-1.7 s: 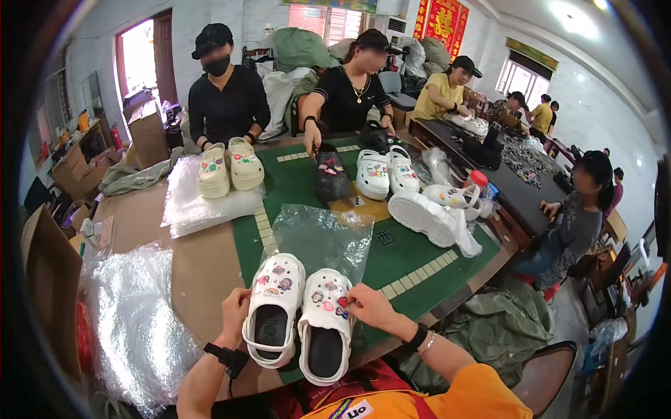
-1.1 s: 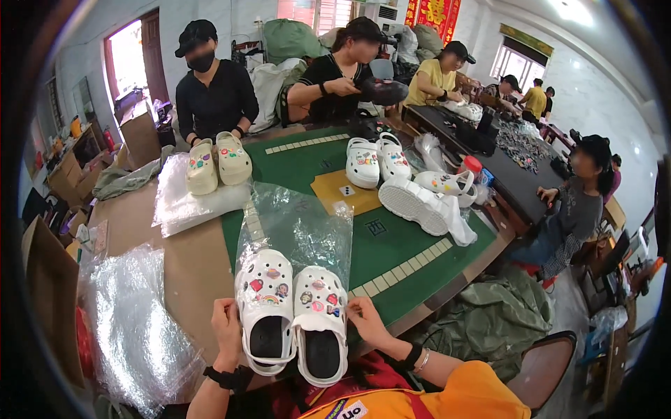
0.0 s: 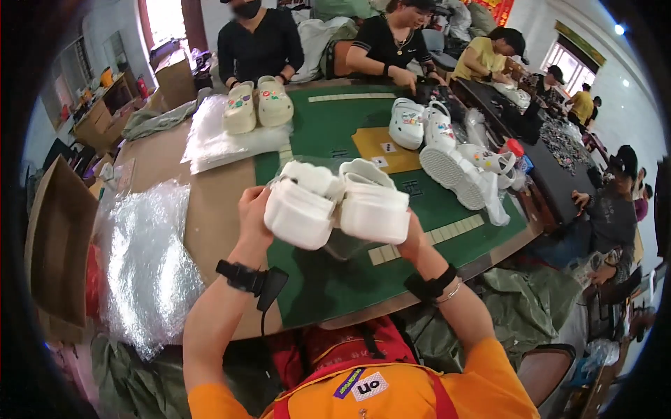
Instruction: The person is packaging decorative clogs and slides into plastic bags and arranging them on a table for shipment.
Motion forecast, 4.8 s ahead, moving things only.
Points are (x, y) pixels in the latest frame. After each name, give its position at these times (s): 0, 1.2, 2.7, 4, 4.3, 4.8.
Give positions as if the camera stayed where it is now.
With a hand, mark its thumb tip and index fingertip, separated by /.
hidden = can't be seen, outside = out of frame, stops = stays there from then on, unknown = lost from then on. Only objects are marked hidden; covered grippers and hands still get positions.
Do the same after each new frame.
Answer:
pair of white clogs with charms: (335, 204) (332, 163) (324, 252) (327, 257) stops
clear plastic bag: (338, 218) (336, 183) (334, 205) (343, 212) stops
left hand: (269, 191)/(268, 193) (250, 167)/(254, 168) (267, 246)/(264, 238) (278, 263)/(279, 252) (263, 255)/(265, 244) (273, 252)/(275, 243)
right hand: (386, 210)/(376, 209) (396, 153)/(386, 154) (377, 254)/(375, 250) (373, 290)/(373, 283) (374, 290)/(384, 265) (380, 267)/(379, 257)

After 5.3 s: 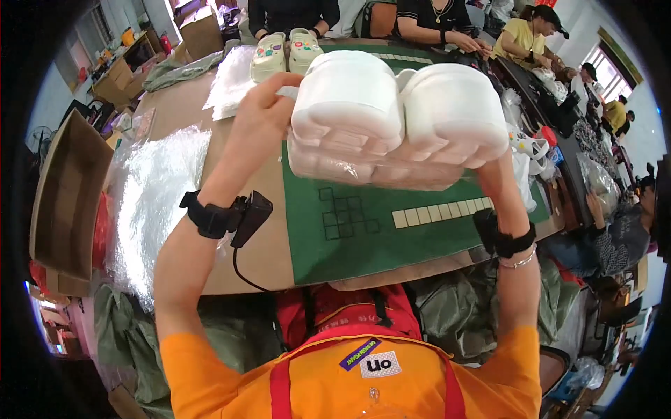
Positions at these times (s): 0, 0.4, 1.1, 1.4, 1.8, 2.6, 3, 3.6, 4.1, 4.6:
pair of white clogs with charms: (396, 117) (398, 94) (374, 116) (379, 103) (386, 79) (345, 143) (331, 159) (331, 157) (318, 172) (308, 191)
clear plastic bag: (377, 159) (385, 127) (367, 123) (370, 133) (377, 110) (354, 121) (339, 135) (337, 135) (347, 148) (350, 173)
left hand: (287, 102)/(300, 85) (300, 81)/(313, 60) (293, 101)/(309, 72) (298, 77)/(306, 54) (300, 64)/(311, 43) (290, 111)/(300, 89) (257, 168)/(260, 160) (311, 195)/(298, 177) (283, 201)/(282, 194) (276, 211)/(277, 200)
right hand: (467, 126)/(459, 118) (460, 85)/(457, 87) (449, 104)/(446, 105) (441, 79)/(437, 79) (442, 67)/(439, 63) (420, 94)/(419, 101) (388, 220)/(383, 212) (373, 195)/(379, 184) (355, 232)/(347, 215) (409, 153)/(409, 155)

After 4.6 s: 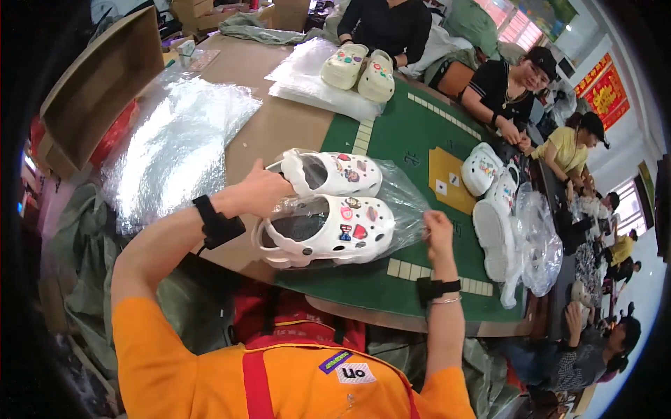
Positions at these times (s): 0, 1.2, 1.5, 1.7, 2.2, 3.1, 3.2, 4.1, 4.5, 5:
pair of white clogs with charms: (327, 207) (346, 74) (381, 114) (401, 147) (406, 162) stops
clear plastic bag: (367, 207) (302, 254) (318, 238) (320, 242) (294, 247) (172, 151) (173, 146) (226, 142) stops
crumpled translucent plastic bag: (538, 239) (538, 239) (538, 239) (538, 239) (538, 239) (538, 239) (538, 239) (538, 239) (534, 245) (544, 217)
left hand: (286, 209)/(290, 199) (309, 89)/(304, 79) (352, 120)/(345, 110) (383, 146)/(381, 137) (313, 210)/(322, 174) (158, 101)/(164, 88) (117, 130)/(118, 117) (200, 119)/(198, 112) (297, 134)/(305, 125) (402, 169)/(386, 155)
right hand: (424, 213)/(423, 215) (378, 238)/(392, 216) (368, 237)/(379, 220) (367, 237)/(376, 220) (379, 231)/(381, 223) (222, 158)/(217, 136) (168, 204)/(164, 182) (445, 208)/(451, 196) (522, 282)/(526, 279) (570, 226)/(574, 204)

